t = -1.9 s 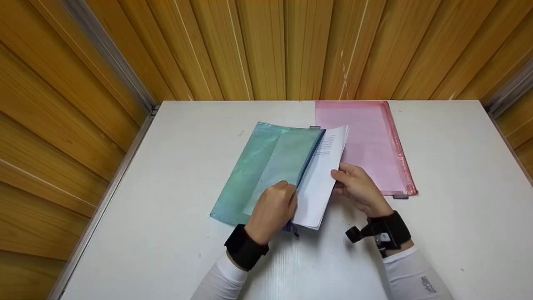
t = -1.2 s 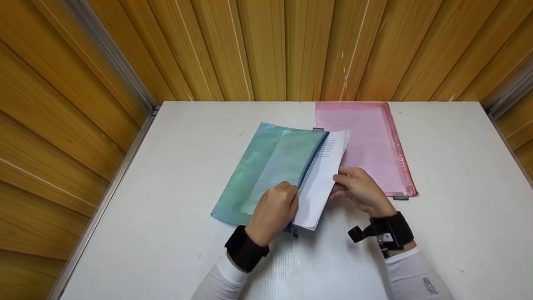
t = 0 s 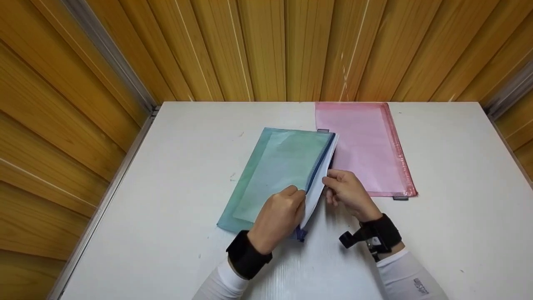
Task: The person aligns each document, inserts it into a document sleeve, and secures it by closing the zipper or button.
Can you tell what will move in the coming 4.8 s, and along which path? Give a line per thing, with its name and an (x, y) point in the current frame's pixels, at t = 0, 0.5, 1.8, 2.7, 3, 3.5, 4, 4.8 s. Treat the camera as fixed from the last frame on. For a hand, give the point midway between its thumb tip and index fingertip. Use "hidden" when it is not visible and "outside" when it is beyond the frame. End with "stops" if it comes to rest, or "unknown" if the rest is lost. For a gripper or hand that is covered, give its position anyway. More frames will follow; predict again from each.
left hand: (305, 206) (308, 209) (309, 206) (304, 194) (305, 193) (306, 194) (304, 204) (302, 199)
right hand: (330, 185) (327, 188) (319, 194) (311, 220) (309, 220) (307, 209) (309, 198) (315, 195)

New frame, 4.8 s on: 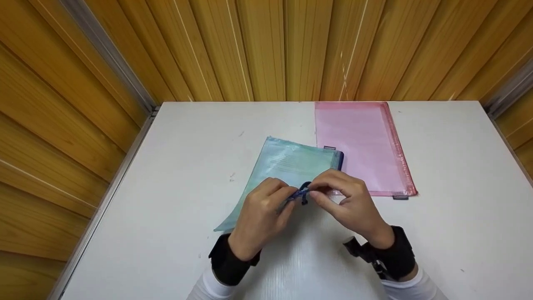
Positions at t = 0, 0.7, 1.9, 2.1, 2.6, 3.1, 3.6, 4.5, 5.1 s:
left hand: (302, 199) (307, 202) (308, 202) (308, 203) (306, 201) (302, 198) (297, 196) (291, 192) (285, 187)
right hand: (314, 195) (312, 201) (312, 206) (312, 204) (313, 203) (315, 200) (314, 197) (315, 194) (317, 191)

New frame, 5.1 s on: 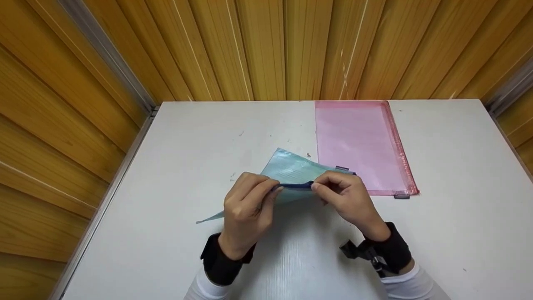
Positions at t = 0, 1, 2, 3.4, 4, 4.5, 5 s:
translucent green zipper document sleeve: (280, 183) (277, 186) (274, 185) (270, 184) stops
left hand: (286, 187) (274, 185) (267, 182) (257, 180) (255, 179) (247, 177) (246, 177)
right hand: (319, 191) (320, 188) (323, 186) (329, 181) (330, 180) (336, 177) (336, 177)

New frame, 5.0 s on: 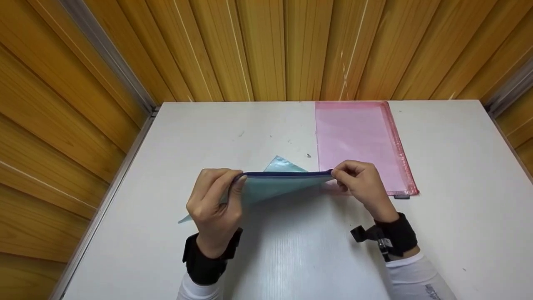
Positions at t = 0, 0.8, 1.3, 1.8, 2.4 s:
right hand: (337, 177) (343, 174) (346, 172) (347, 172) (348, 176)

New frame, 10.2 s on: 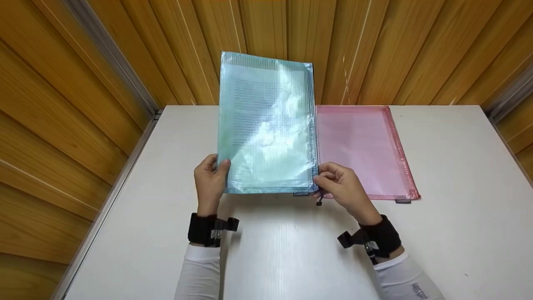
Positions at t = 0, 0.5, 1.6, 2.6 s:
translucent green zipper document sleeve: hidden (269, 137) (271, 148) (273, 154)
white printed paper document: hidden (268, 137) (270, 148) (271, 154)

